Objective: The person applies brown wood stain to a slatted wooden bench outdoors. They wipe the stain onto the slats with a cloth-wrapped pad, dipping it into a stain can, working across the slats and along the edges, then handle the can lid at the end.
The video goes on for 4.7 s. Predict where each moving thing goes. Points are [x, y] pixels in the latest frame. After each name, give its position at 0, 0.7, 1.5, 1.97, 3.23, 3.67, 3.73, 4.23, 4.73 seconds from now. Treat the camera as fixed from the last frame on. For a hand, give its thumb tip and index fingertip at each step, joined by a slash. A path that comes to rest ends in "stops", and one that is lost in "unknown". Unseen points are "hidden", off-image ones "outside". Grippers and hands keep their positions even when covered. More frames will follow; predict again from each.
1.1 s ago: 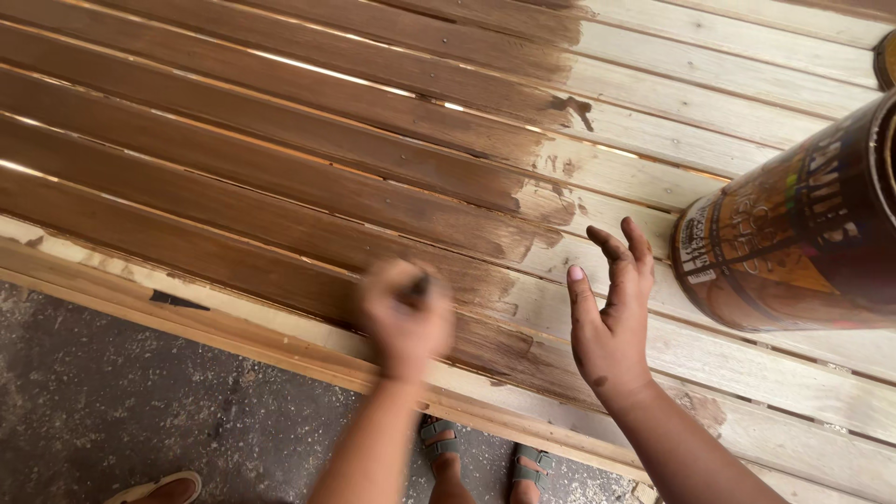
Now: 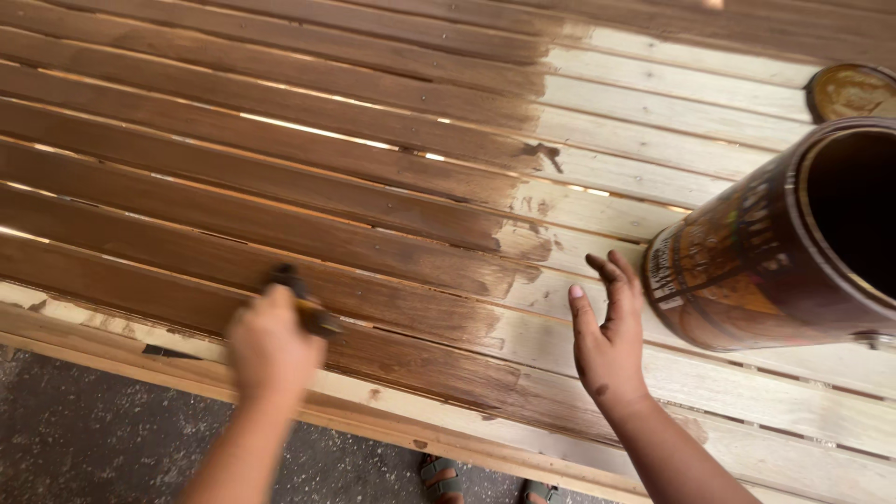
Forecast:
cloth-wrapped staining pad with yellow handle: [301, 301] [355, 265] [587, 163] [558, 169] hidden hidden hidden [578, 200] [539, 315]
round stain can lid: [854, 95] [854, 95] [854, 95] [854, 95] [823, 111] [851, 131] [855, 139] outside outside
left hand: [309, 325]/[284, 306] [379, 238]/[342, 217] [614, 142]/[603, 153] [567, 154]/[557, 164] unknown
right hand: [575, 291]/[591, 259] [588, 303]/[597, 284] [754, 304]/[744, 299] [825, 251]/[793, 247] [849, 147]/[835, 155] [871, 167]/[845, 157] [876, 173]/[852, 163] outside outside

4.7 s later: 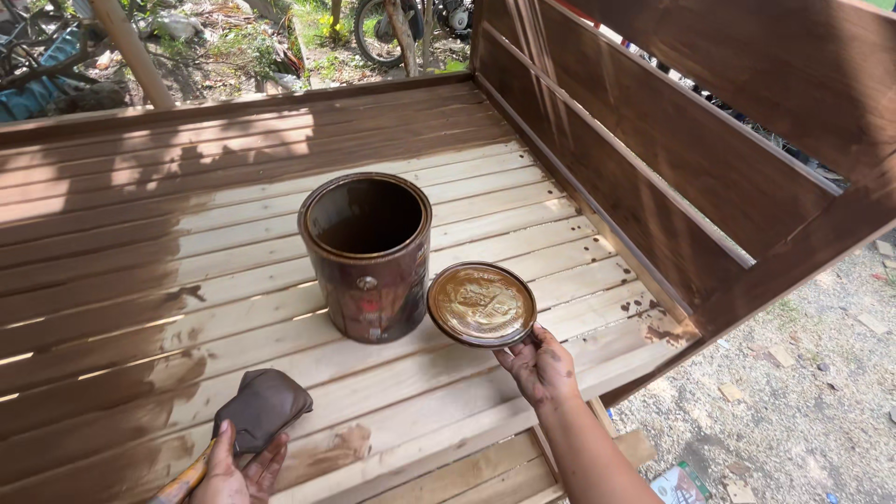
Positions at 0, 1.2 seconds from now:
cloth-wrapped staining pad with yellow handle: [255, 416] outside
round stain can lid: [480, 304] outside
left hand: [227, 414]/[242, 411] outside
right hand: [537, 326]/[519, 315] outside

